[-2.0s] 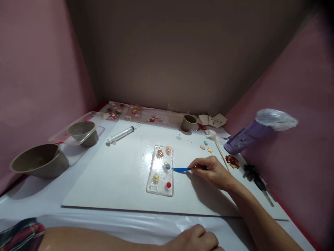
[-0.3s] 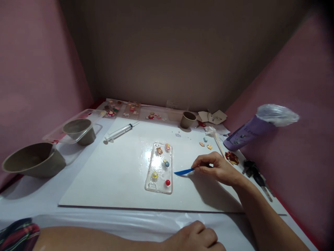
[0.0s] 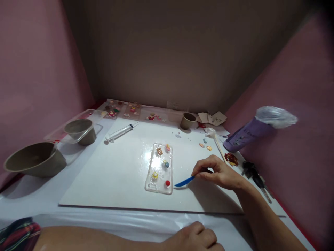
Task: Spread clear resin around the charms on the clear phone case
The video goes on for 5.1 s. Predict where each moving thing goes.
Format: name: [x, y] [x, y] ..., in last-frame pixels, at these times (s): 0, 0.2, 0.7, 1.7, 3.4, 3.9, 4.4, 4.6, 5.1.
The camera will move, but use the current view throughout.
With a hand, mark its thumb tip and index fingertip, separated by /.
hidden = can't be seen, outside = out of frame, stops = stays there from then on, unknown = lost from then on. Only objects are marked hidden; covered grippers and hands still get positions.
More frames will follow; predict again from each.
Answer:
blue plastic knife: [187, 181] [185, 182] [186, 176] [185, 166] [178, 162] [177, 163] stops
right hand: [197, 176]/[193, 178] [195, 176]/[191, 179] [198, 171]/[194, 174] [198, 165]/[194, 168] [190, 167]/[184, 165] [186, 166]/[183, 165] stops

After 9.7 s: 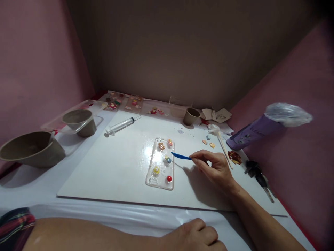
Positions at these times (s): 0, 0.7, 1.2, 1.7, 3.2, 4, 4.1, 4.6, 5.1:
blue plastic knife: [184, 158] [184, 162] [184, 164] [184, 163] [182, 164] [180, 164] [180, 165] [178, 165] [177, 165]
blue and yellow charm: [168, 160] [168, 160] [168, 160] [167, 160] [164, 160] [163, 160] [163, 160] [161, 159] [160, 159]
right hand: [194, 159]/[191, 160] [196, 161]/[193, 164] [195, 162]/[193, 165] [194, 163]/[192, 165] [194, 164]/[190, 166] [192, 164]/[188, 166] [191, 165]/[187, 166] [189, 167]/[184, 167] [188, 167]/[183, 168]

